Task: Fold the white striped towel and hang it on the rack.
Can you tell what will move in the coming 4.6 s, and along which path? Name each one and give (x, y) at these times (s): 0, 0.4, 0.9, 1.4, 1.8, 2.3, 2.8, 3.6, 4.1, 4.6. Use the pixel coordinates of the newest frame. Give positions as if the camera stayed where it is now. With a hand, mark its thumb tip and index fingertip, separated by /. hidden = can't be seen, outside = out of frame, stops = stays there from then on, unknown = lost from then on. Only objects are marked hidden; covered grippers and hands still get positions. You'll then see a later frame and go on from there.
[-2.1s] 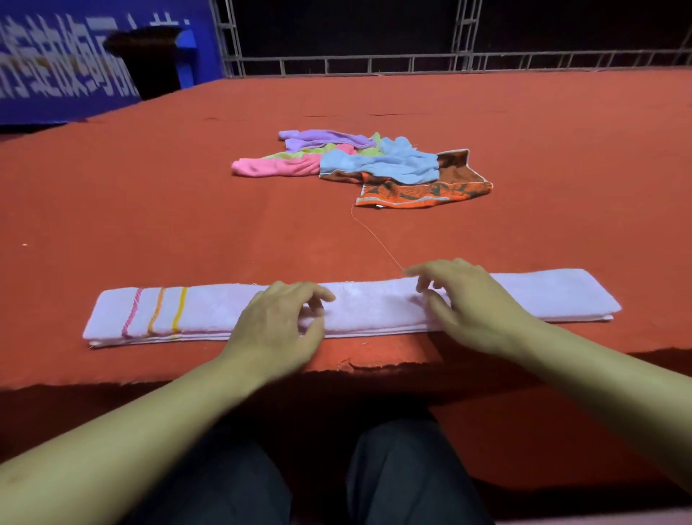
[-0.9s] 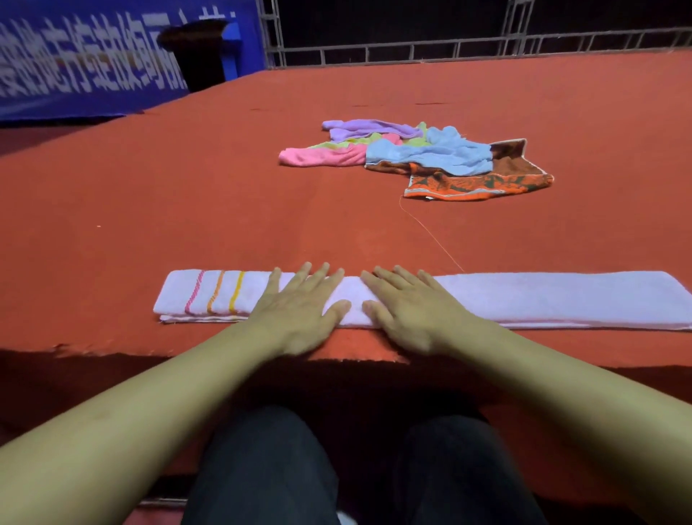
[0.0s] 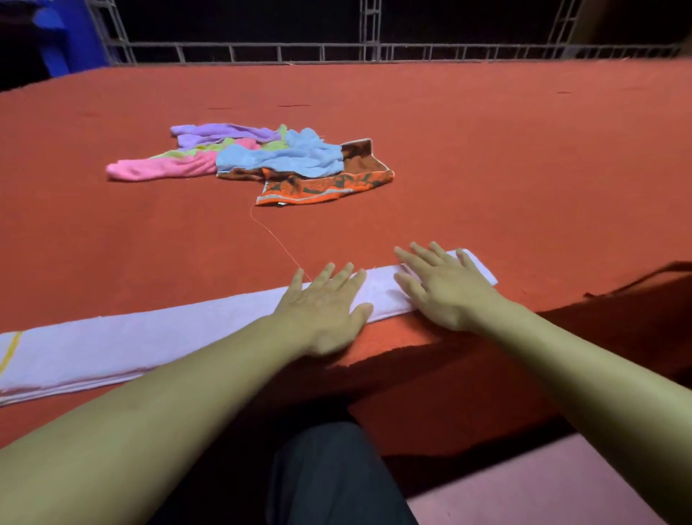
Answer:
white striped towel: (232, 325) (232, 325) (247, 319) (264, 315) (210, 321) (185, 323) (29, 367) (120, 338) (106, 351) (95, 351)
left hand: (367, 301)/(364, 265) (380, 308)/(380, 270) (406, 268)/(417, 226) (469, 245)/(428, 219) (372, 230)/(345, 179) (107, 284)/(57, 232) outside outside (129, 341)/(141, 297) (126, 337)/(140, 292)
right hand: (400, 274)/(397, 245) (414, 276)/(412, 252) (445, 260)/(434, 241) (440, 206)/(422, 207) (372, 198)/(364, 172) (105, 243)/(94, 207) outside (3, 366)/(17, 324) (156, 336)/(160, 296) (215, 266)/(218, 249)

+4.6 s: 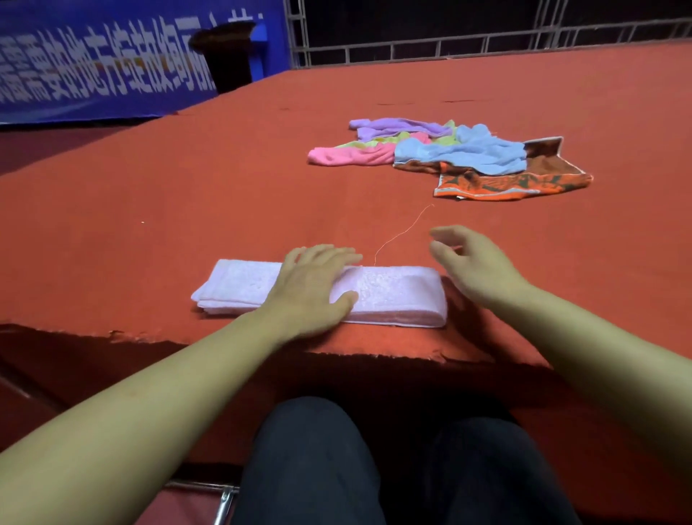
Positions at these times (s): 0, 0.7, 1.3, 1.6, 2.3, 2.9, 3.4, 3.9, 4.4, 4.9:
white striped towel: (330, 293) (337, 280) outside outside hidden hidden hidden hidden hidden hidden
left hand: (354, 288)/(363, 256) (367, 207)/(367, 197) outside unknown
right hand: (430, 244)/(427, 230) (385, 219)/(390, 200) unknown

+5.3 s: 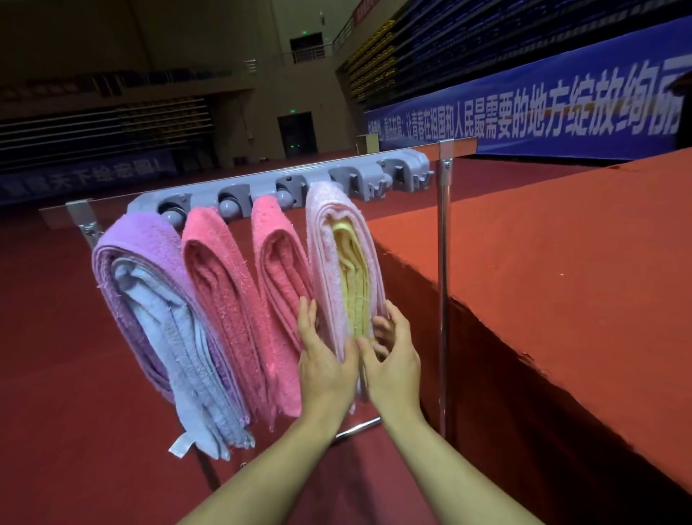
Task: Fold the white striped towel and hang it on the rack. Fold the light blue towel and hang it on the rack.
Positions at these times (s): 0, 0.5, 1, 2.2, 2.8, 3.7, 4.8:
white striped towel: (342, 284) (346, 283) (369, 278) hidden hidden hidden hidden
left hand: (350, 335)/(306, 292) (339, 355)/(319, 302) (363, 338)/(335, 290) outside outside outside outside
right hand: (358, 340)/(385, 302) (367, 327)/(405, 284) (409, 318)/(441, 271) outside outside outside outside

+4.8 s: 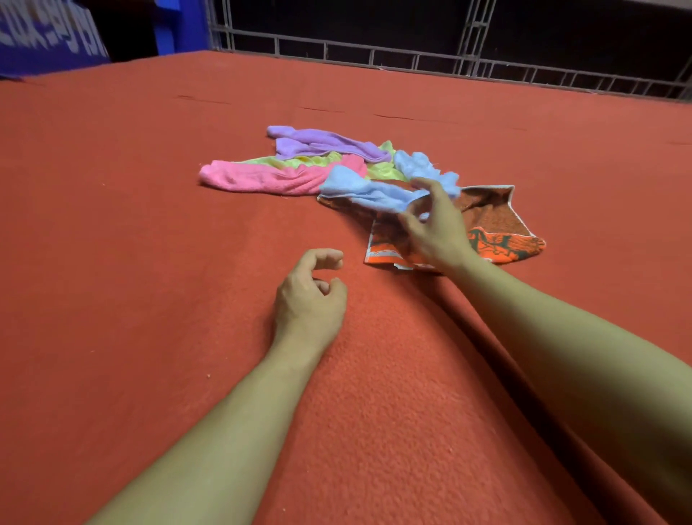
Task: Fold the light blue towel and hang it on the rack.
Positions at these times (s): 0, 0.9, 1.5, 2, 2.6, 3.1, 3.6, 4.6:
light blue towel: (389, 189) (421, 435) (419, 430) (379, 433) (316, 430) (327, 365) (366, 347) (290, 374)
left hand: (334, 282)/(340, 257) outside outside/(357, 435) (167, 442)/(153, 331) outside (68, 253)/(33, 216) (182, 460)/(162, 386) outside/(31, 503)
right hand: (404, 213)/(412, 182) outside (429, 402)/(395, 334) (344, 409)/(330, 319) (175, 342)/(156, 267) (214, 197)/(230, 139) (207, 483)/(205, 415) (165, 289)/(152, 264)

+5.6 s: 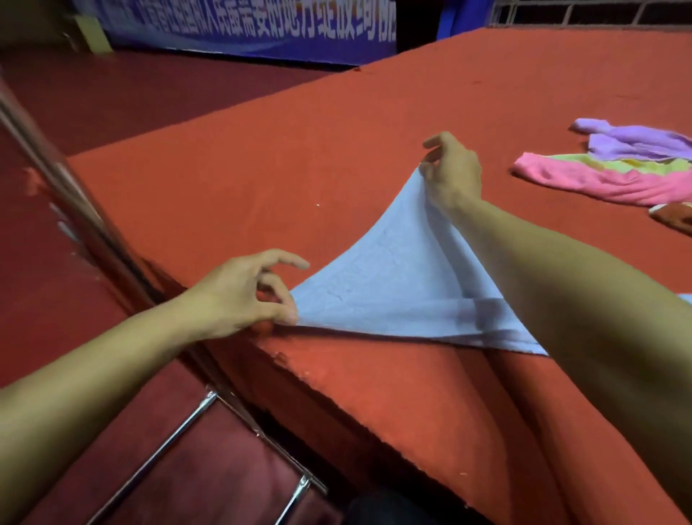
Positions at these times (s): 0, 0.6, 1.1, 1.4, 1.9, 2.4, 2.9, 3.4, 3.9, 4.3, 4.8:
light blue towel: (432, 281) (533, 304) (533, 304) (543, 299) (553, 306) (677, 410) outside (610, 370) (610, 370) (610, 370) (655, 403)
left hand: (297, 323)/(310, 272) (423, 291)/(425, 268) outside outside outside outside outside outside outside outside outside
right hand: (432, 166)/(424, 149) (491, 249)/(497, 215) outside outside outside unknown

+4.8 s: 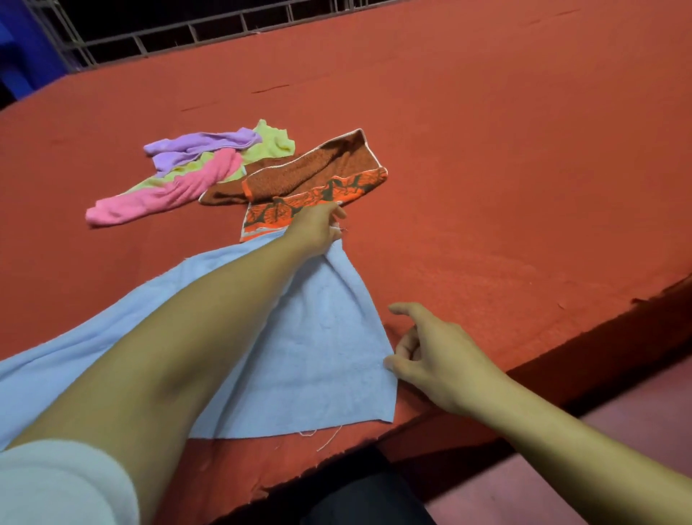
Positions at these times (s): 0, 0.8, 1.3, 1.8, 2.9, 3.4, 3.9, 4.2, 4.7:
light blue towel: (227, 341) (317, 315) (257, 336) (227, 350) (221, 357) (216, 363) (207, 366) (207, 366) (213, 360)
left hand: (339, 233)/(342, 217) (392, 200)/(397, 187) (366, 223)/(372, 213) (182, 455)/(175, 426) outside outside outside outside (17, 331)/(21, 317)
right hand: (385, 357)/(382, 300) (492, 291)/(489, 251) (440, 291)/(437, 266) (253, 423)/(238, 396) (137, 488)/(115, 470) outside (17, 515)/(6, 499) (44, 409)/(34, 399) (75, 301)/(67, 291)

